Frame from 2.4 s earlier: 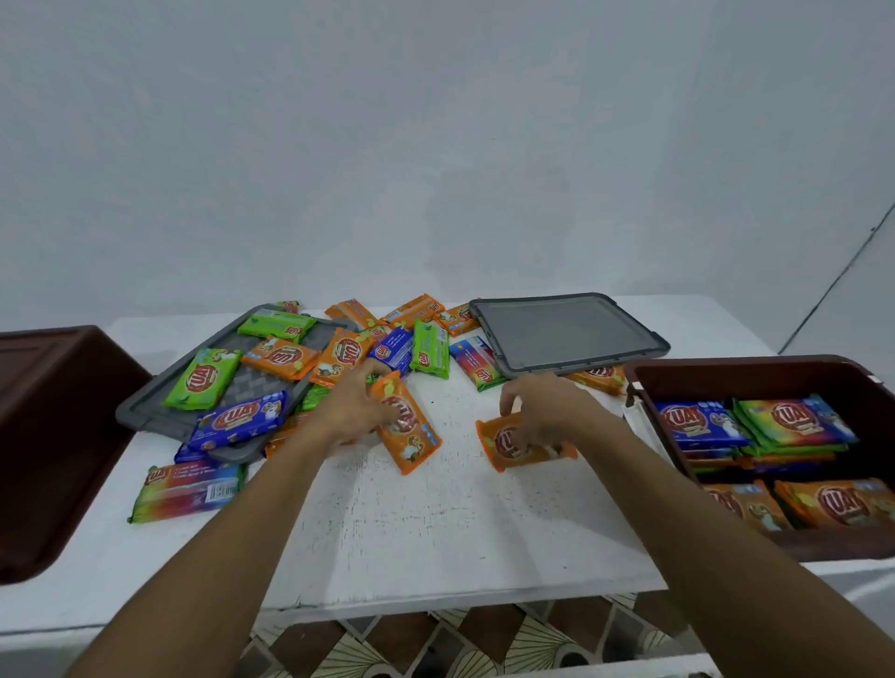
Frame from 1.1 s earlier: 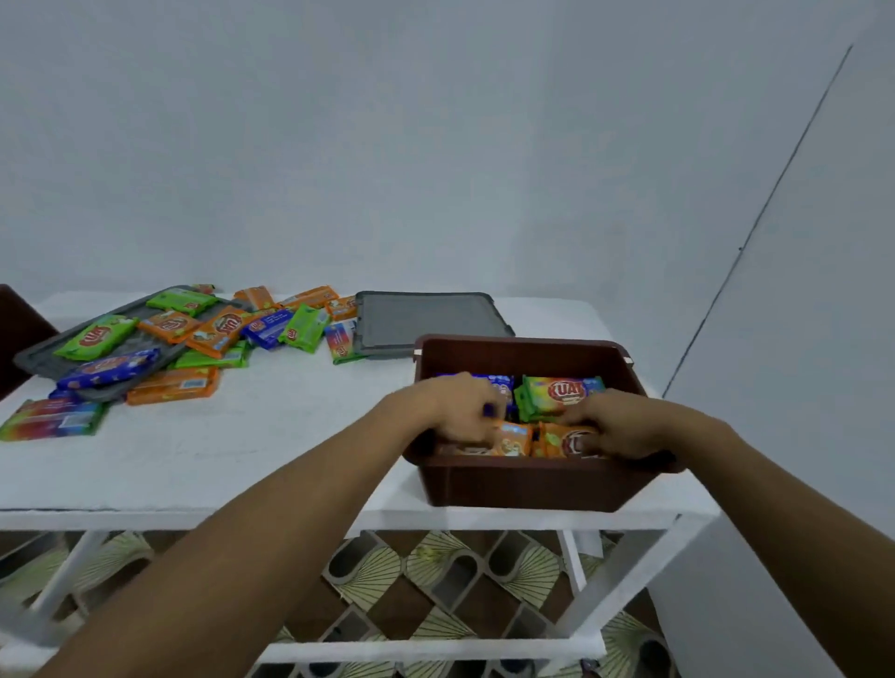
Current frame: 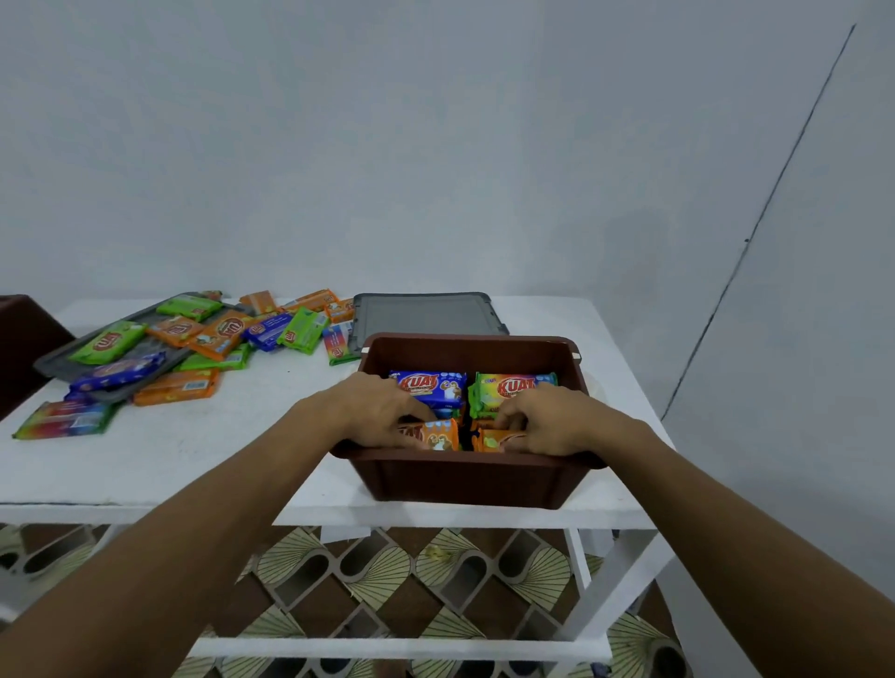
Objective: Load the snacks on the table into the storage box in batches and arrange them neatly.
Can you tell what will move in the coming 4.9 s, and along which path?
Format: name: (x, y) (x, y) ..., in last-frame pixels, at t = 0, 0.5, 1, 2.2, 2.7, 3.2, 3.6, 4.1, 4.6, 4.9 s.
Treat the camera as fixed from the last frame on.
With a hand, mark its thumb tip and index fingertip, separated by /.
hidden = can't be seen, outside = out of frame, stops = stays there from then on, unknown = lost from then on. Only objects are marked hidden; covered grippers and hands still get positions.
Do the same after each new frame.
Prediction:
blue snack packet: (120, 372) (120, 372) (120, 372) (129, 371) (138, 383) (157, 367) (197, 348) (334, 330) (428, 366) (426, 377)
blue snack packet: (267, 330) (267, 330) (267, 330) (267, 330) (261, 331) (289, 330) (312, 315) (464, 324) (514, 365) (513, 373)
left hand: (428, 445)/(440, 414) (424, 445)/(447, 414) (434, 431)/(439, 416) (138, 383)/(135, 347) (142, 401)/(135, 360) (158, 388)/(156, 343) (199, 370)/(198, 323) (339, 356)/(333, 308) (434, 389)/(434, 341) (425, 405)/(428, 356)
right hand: (499, 443)/(489, 421) (491, 403)/(501, 400) (493, 420)/(510, 424) (212, 375)/(214, 361) (255, 353)/(248, 310) (277, 321)/(289, 309) (301, 323)/(299, 312) (453, 314)/(465, 296) (518, 349)/(544, 340) (522, 354)/(541, 341)

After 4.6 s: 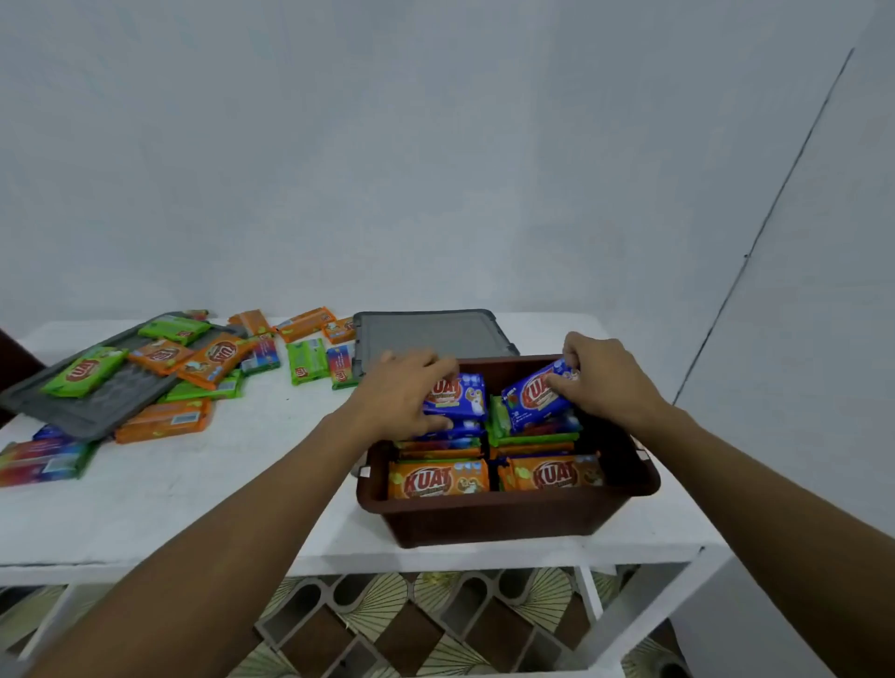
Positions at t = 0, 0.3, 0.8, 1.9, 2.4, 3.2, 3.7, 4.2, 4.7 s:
blue snack packet: (449, 396) (448, 406) (448, 404) (442, 410) (442, 409) (445, 414) (435, 406) stops
blue snack packet: (540, 393) (536, 400) (528, 402) (519, 409) (504, 413) (524, 413) (538, 412) stops
left hand: (457, 421)/(455, 369) (446, 437)/(446, 383) (451, 439)/(450, 384) (440, 439)/(443, 387) (438, 438)/(440, 387) (424, 449)/(450, 378) (403, 382)/(391, 374) (226, 402)/(222, 365) (152, 368)/(162, 338)
right hand: (545, 376)/(573, 367) (547, 381)/(564, 366) (526, 424)/(528, 387) (529, 454)/(486, 417) (508, 445)/(473, 428) (527, 439)/(494, 404) (475, 377)/(462, 373) (297, 377)/(299, 367) (225, 379)/(233, 351)

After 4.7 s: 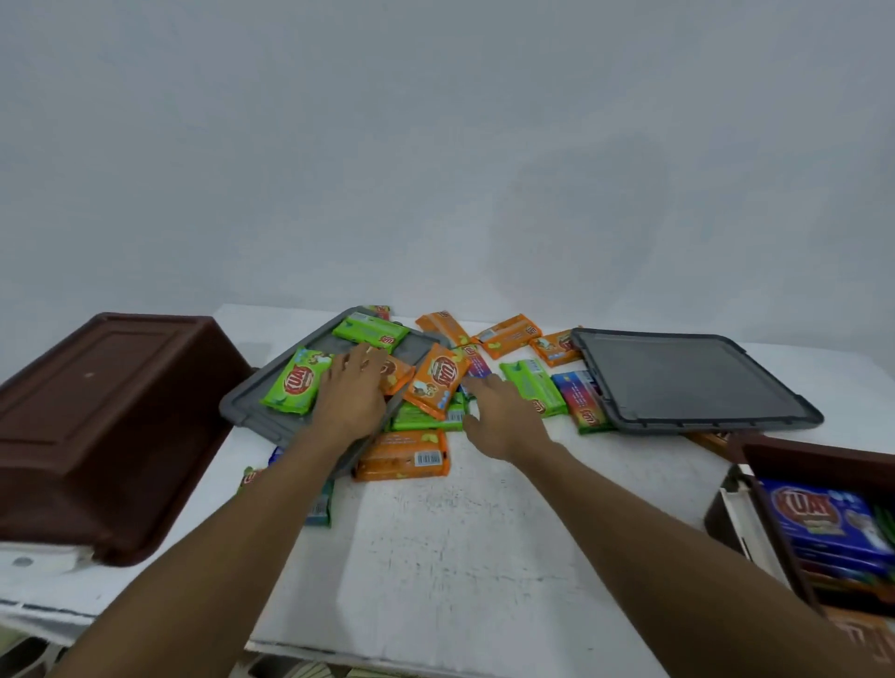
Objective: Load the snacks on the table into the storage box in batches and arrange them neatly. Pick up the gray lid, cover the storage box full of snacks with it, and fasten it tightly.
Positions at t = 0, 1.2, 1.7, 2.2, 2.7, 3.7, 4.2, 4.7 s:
orange snack packet: (390, 373) (404, 381) (670, 433) (853, 610) (816, 610) (802, 625) stops
orange snack packet: (438, 379) (527, 381) (868, 458) outside outside outside stops
gray plastic lid: (691, 379) (691, 379) (691, 379) (691, 379) (691, 379) (691, 379) (690, 382) (768, 294)
left hand: (377, 387)/(381, 349) (435, 373)/(383, 333) (715, 414)/(721, 429) outside outside (840, 448)/(824, 442) (628, 393)/(606, 368) (647, 274)/(665, 294)
right hand: (464, 412)/(464, 375) (533, 419)/(523, 336) (880, 488)/(867, 448) outside outside outside (785, 389)/(782, 366) outside/(880, 331)

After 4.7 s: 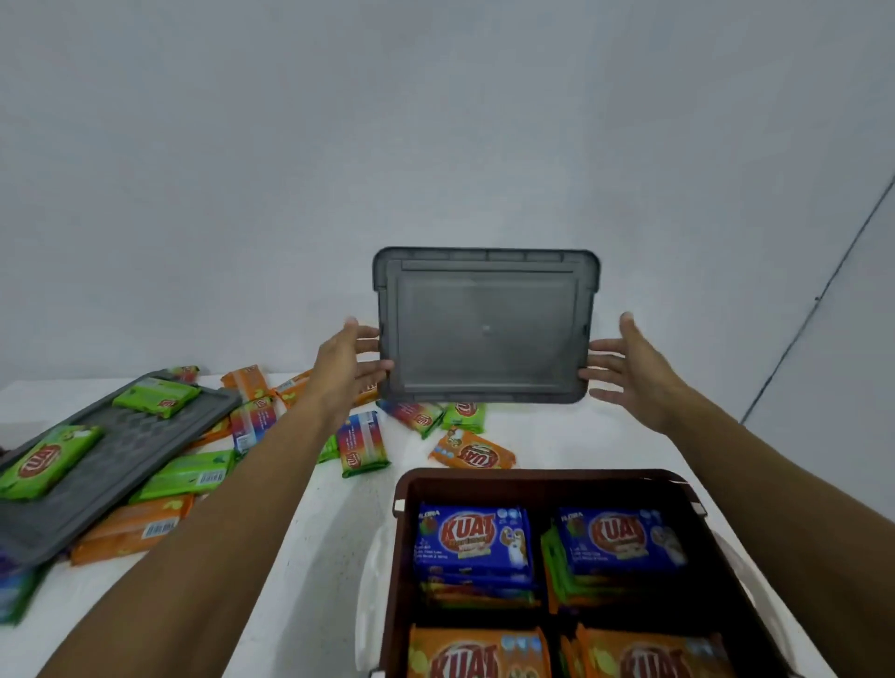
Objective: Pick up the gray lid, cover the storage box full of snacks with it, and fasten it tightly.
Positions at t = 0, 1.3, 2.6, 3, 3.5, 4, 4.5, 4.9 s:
gray plastic lid: (485, 326) (551, 545) (544, 495) (546, 494) (544, 490) (545, 491) (548, 496) (609, 459)
brown storage box: (566, 584) (566, 584) (566, 584) (566, 584) (566, 584) (566, 584) (554, 592) (606, 545)
left hand: (353, 320)/(380, 336) (423, 560)/(378, 484) (441, 504)/(398, 433) (458, 507)/(431, 448) (419, 502)/(394, 464) (425, 503)/(405, 470) (471, 496)/(421, 459) (539, 463)/(521, 442)
right hand: (619, 315)/(584, 349) (699, 535)/(705, 484) (654, 503)/(674, 474) (653, 503)/(673, 470) (662, 500)/(674, 465) (665, 509)/(679, 478) (665, 544)/(653, 499) (655, 504)/(650, 482)

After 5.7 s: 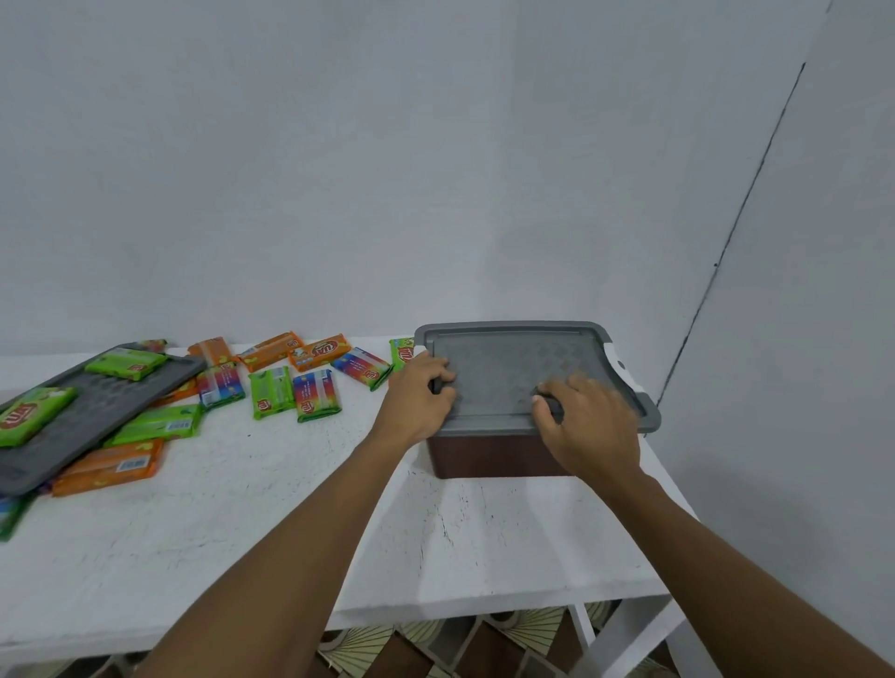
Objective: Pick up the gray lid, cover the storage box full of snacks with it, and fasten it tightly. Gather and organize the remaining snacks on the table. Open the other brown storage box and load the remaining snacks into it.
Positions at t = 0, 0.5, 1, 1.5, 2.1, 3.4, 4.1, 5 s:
gray plastic lid: (529, 373) (528, 380) (474, 372) stops
brown storage box: (524, 445) (532, 451) (474, 424) stops
gray plastic lid: (73, 415) (73, 415) (73, 415) (73, 415) (73, 415) (81, 411) (116, 410) (116, 409)
rainbow snack packet: (10, 517) (10, 517) (10, 517) (10, 517) (10, 517) outside outside outside
rainbow snack packet: (316, 394) (316, 394) (316, 394) (316, 394) (328, 406) (216, 483) stops
rainbow snack packet: (361, 368) (361, 368) (361, 368) (361, 368) (345, 372) (266, 434) stops
green snack packet: (403, 352) (403, 352) (403, 352) (403, 352) (386, 353) (313, 412) stops
orange snack packet: hidden hidden (409, 382) (409, 382) (420, 377) (345, 438) stops
green snack packet: (271, 391) (271, 391) (271, 391) (271, 391) (280, 395) (206, 436) stops
left hand: (448, 388)/(453, 376) (403, 412)/(399, 380) (106, 495)/(113, 461) (183, 432)/(199, 405) (269, 388)/(270, 359) (21, 499)/(46, 453) outside/(4, 433) outside
right hand: (538, 396)/(542, 396) (476, 415)/(477, 405) (259, 458)/(272, 425) (309, 392)/(335, 373) (327, 377)/(365, 359) (12, 538)/(78, 486) (21, 531)/(82, 480) outside

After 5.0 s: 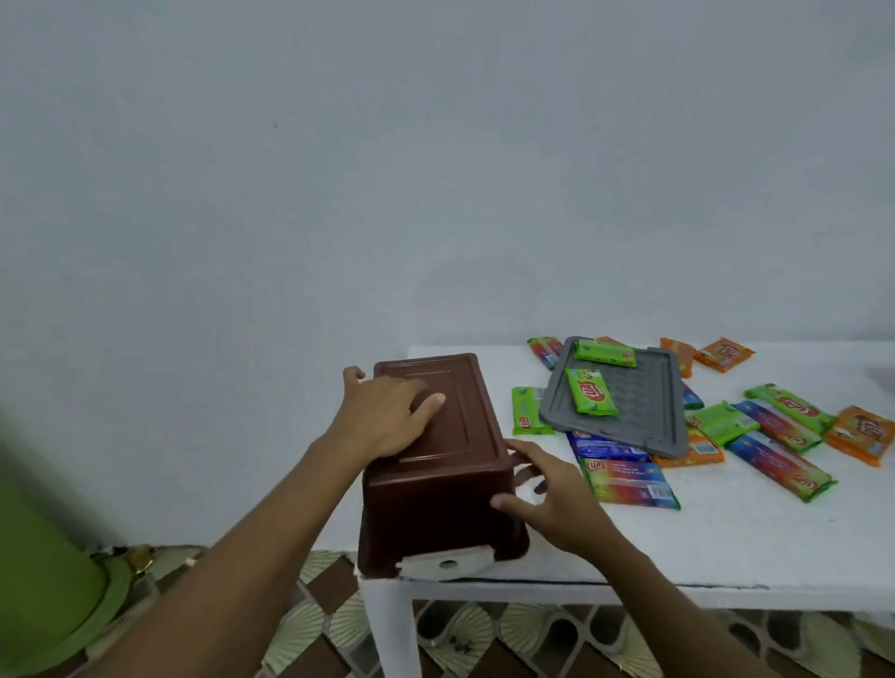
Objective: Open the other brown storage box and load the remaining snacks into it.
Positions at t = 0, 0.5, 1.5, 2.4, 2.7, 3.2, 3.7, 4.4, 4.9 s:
brown storage box: (439, 464) (435, 489) (474, 450) stops
rainbow snack packet: (631, 482) (631, 482) (631, 482) (631, 482) (642, 492) (683, 492) (681, 496) (579, 373) (448, 437)
rainbow snack packet: (780, 466) (780, 466) (780, 466) (760, 453) (764, 463) (773, 469) (776, 485) (690, 398) (521, 430)
left hand: (437, 388)/(426, 398) (395, 391)/(357, 378) (359, 409)/(364, 415) (646, 387)/(638, 371) (684, 470)/(676, 447) (706, 460)/(695, 482) (729, 507)/(684, 476) (608, 403)/(585, 348) (447, 454)/(456, 413)
right hand: (489, 496)/(498, 442) (546, 446)/(531, 470) (582, 431)/(585, 424) (754, 475)/(763, 447) (772, 485)/(785, 454) (814, 467)/(805, 457) (804, 473)/(812, 466) (682, 387)/(690, 366) (530, 409)/(526, 396)

